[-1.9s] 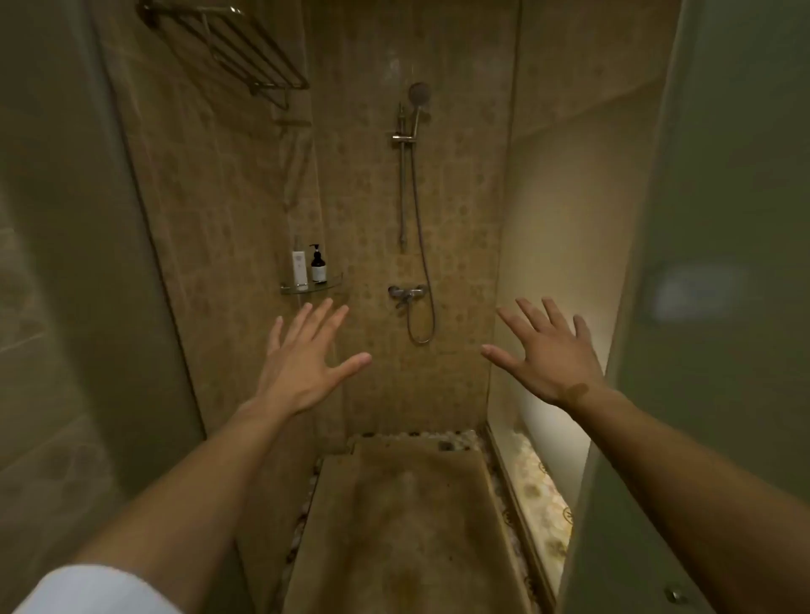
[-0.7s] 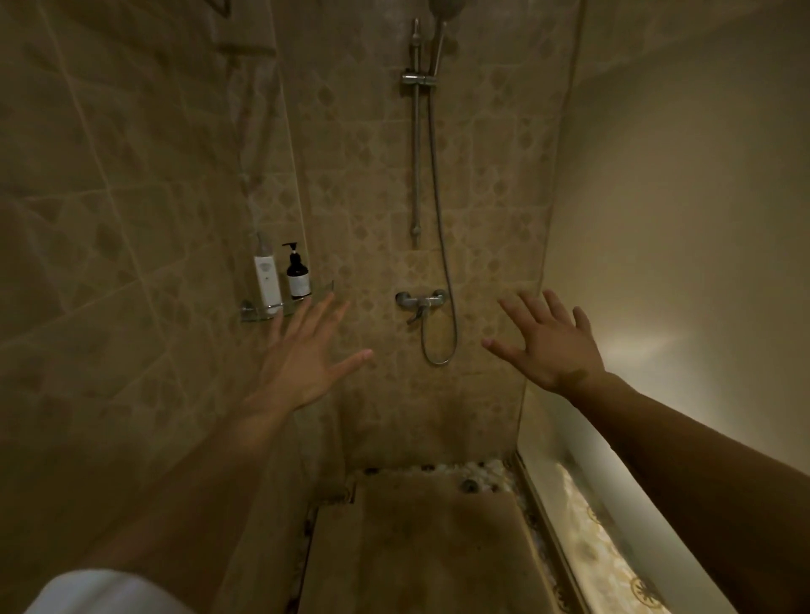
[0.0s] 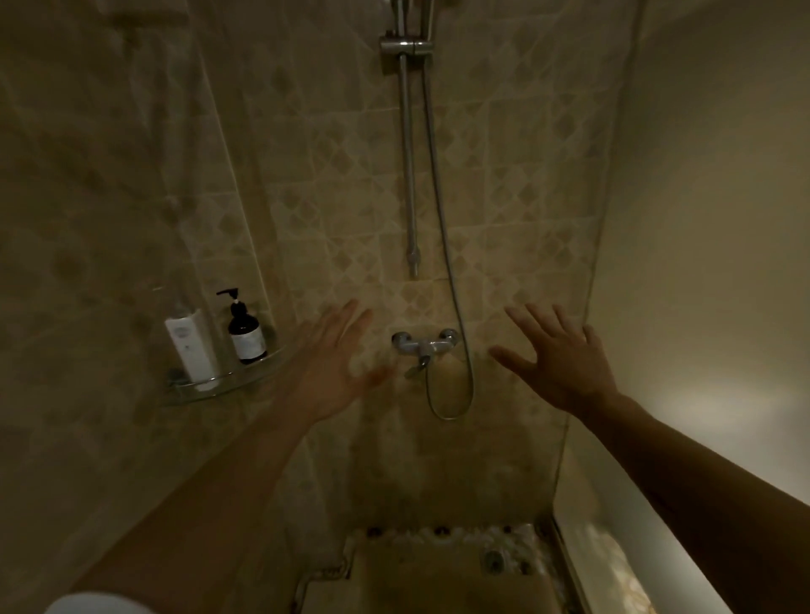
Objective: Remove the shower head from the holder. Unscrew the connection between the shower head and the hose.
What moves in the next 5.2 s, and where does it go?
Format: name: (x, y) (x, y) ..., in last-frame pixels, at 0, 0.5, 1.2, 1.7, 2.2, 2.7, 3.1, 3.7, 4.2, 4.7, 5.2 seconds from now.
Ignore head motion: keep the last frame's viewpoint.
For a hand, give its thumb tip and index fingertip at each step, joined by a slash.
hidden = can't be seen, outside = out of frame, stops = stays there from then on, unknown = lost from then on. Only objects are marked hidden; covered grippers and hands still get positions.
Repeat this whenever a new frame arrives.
chrome handheld shower head: (429, 10) (429, 10) (429, 10) (429, 10) outside outside outside (493, 141) (480, 257) (473, 323) (478, 321)
flexible metal shower hose: (453, 297) (453, 297) (453, 297) (453, 297) (453, 297) (434, 131) (468, 138) (455, 258) (429, 348) (403, 368) (402, 377)
left hand: (391, 362)/(369, 304) (393, 274)/(372, 229) (383, 180)/(369, 139) (408, 85)/(390, 37) (432, 20)/outside outside outside (476, 190)/(475, 161) (431, 306)/(435, 305) (406, 327)/(406, 329) (421, 338)/(423, 339)
right hand: (494, 347)/(510, 302) (461, 261)/(476, 226) (429, 163)/(446, 131) (427, 70)/(441, 26) (427, 10)/outside outside outside (472, 155)/(478, 152) (463, 264)/(457, 267) (485, 303)/(476, 327) (486, 296)/(487, 309)

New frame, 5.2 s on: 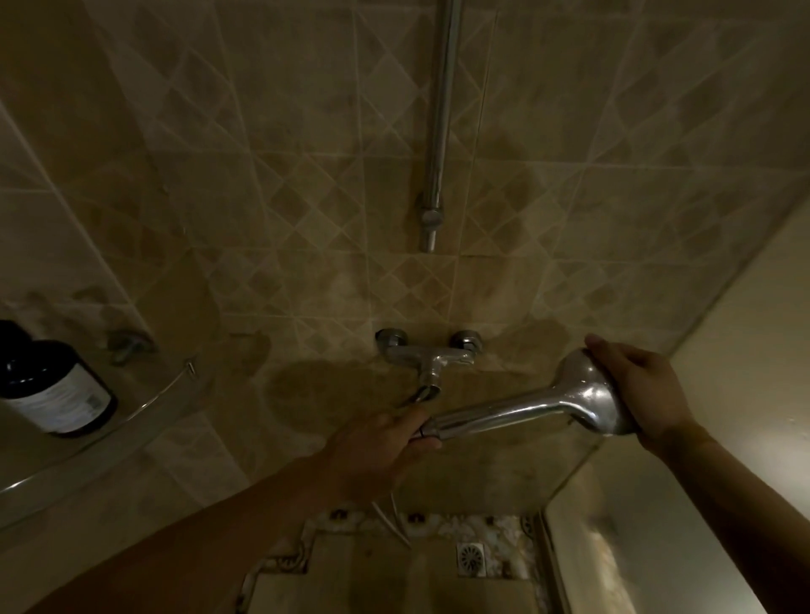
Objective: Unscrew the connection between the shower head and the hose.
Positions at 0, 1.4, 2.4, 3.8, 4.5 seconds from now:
chrome handheld shower head: (566, 399) (545, 386) (552, 382) (571, 404) (573, 394)
flexible metal shower hose: (391, 525) (374, 532) (369, 522) (372, 525) (376, 515)
left hand: (440, 430)/(440, 413) (434, 438)/(426, 397) (434, 421)/(421, 409) (438, 430)/(436, 402) (441, 417)/(434, 395)
right hand: (583, 335)/(577, 358) (571, 347)/(564, 355) (589, 416)/(571, 366) (602, 431)/(586, 380) (634, 419)/(588, 368)

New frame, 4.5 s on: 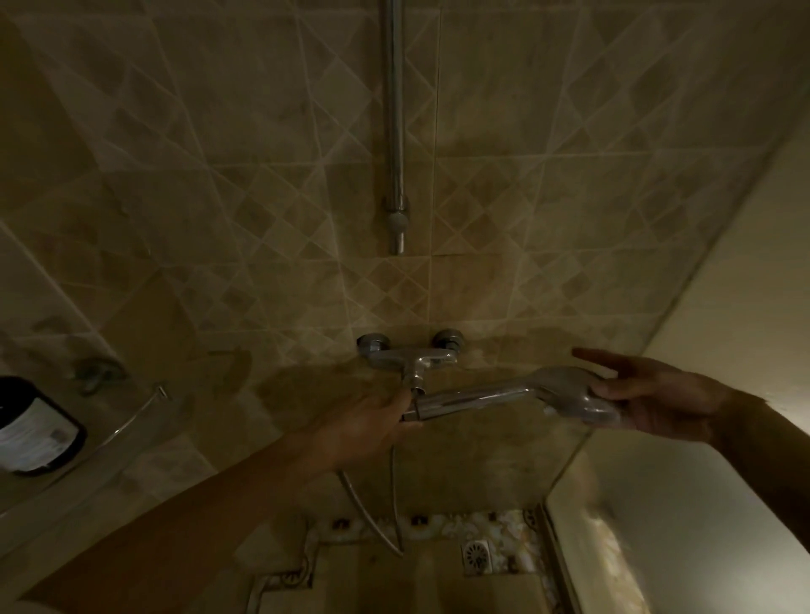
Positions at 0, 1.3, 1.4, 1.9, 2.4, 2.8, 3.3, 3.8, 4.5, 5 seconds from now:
chrome handheld shower head: (542, 387) (530, 367) (530, 360) (539, 373) (523, 384) (520, 361) (528, 383) (526, 386) (529, 348) (556, 307)
flexible metal shower hose: (371, 523) (360, 518) (363, 517) (369, 513) (355, 514) (365, 514) (362, 514) (354, 514) (366, 513) (400, 489)
left hand: (420, 421)/(413, 398) (412, 409)/(400, 396) (412, 405)/(400, 395) (411, 413)/(401, 392) (402, 412)/(389, 399) (405, 403)/(394, 390) (405, 416)/(398, 397) (405, 418)/(400, 395) (409, 395)/(398, 386) (418, 346)/(415, 353)
right hand: (607, 407)/(564, 358) (577, 357)/(562, 352) (571, 364)/(560, 338) (583, 359)/(556, 346) (574, 400)/(548, 353) (570, 358)/(554, 328) (576, 384)/(550, 359) (573, 398)/(548, 345) (572, 354)/(547, 329) (587, 292)/(577, 282)

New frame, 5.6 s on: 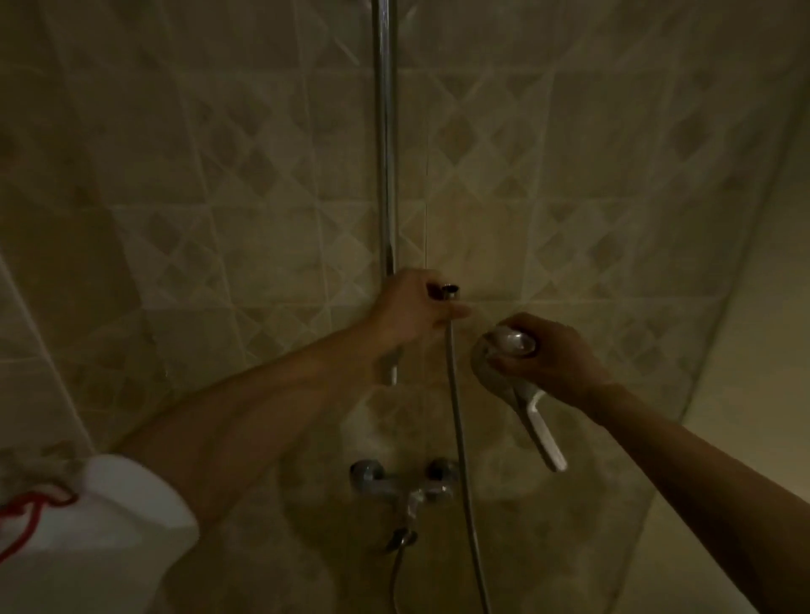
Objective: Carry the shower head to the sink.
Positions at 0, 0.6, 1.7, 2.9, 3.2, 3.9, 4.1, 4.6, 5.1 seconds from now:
chrome handheld shower head: (516, 382) (539, 173) (502, 203) outside outside hidden hidden hidden hidden
flexible metal shower hose: (466, 494) (479, 201) (454, 259) (442, 305) hidden hidden hidden hidden hidden
left hand: (469, 313)/(450, 309) outside (451, 5)/outside outside/(798, 421) outside unknown
right hand: (491, 360)/(493, 332) (492, 134)/(484, 22) (464, 163)/(457, 88) outside unknown

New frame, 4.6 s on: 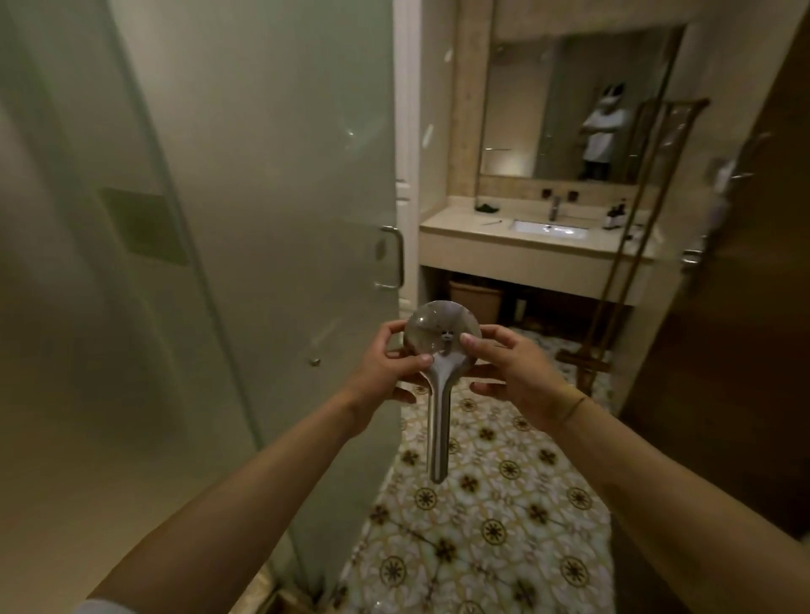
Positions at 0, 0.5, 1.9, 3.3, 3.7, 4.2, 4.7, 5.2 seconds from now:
chrome handheld shower head: (442, 363) (454, 299) (520, 197) (530, 174) (528, 174) (524, 175) (534, 182) (536, 198)
left hand: (432, 361)/(419, 329) (447, 292)/(443, 271) (515, 193)/(511, 183) (529, 169)/(526, 164) (526, 170)/(524, 165) (523, 171)/(521, 168) (533, 177)/(531, 175) (537, 194)/(532, 195)
right hand: (460, 337)/(459, 332) (469, 277)/(472, 275) (528, 184)/(529, 184) (538, 165)/(538, 167) (534, 165)/(534, 168) (530, 167)/(530, 171) (540, 175)/(539, 179) (535, 202)/(540, 196)

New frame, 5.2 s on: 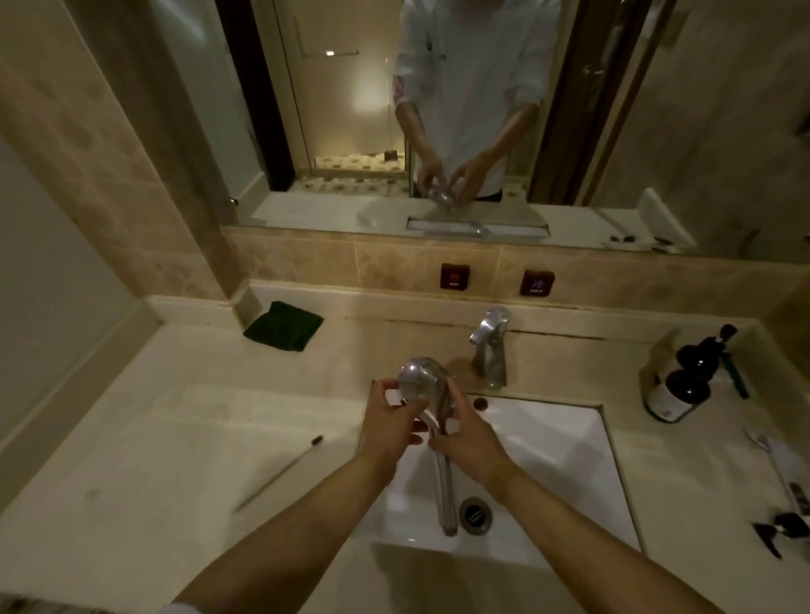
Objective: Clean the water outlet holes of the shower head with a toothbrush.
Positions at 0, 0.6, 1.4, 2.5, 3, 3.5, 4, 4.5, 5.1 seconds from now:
chrome handheld shower head: (430, 410) (449, 492) (453, 531) (449, 538) (450, 537) (451, 541) (454, 547) (453, 545) (450, 535)
slim toothbrush with dark bristles: (280, 473) (299, 460) (366, 477) (401, 500) (418, 533) (415, 528) (415, 523) (410, 517) (396, 514)
left hand: (428, 399)/(408, 388) (302, 455)/(296, 447) (360, 484)/(357, 481) (400, 503)/(409, 497) (409, 534)/(423, 529) (402, 523)/(415, 519) (400, 525)/(420, 514) (387, 538)/(415, 525) (383, 521)/(395, 511)
right hand: (426, 438)/(443, 377) (450, 493)/(444, 488) (441, 518)/(450, 502) (437, 520)/(445, 501) (437, 523)/(442, 500) (434, 549)/(444, 508) (452, 565)/(450, 509) (450, 564)/(451, 508) (440, 552)/(454, 508)

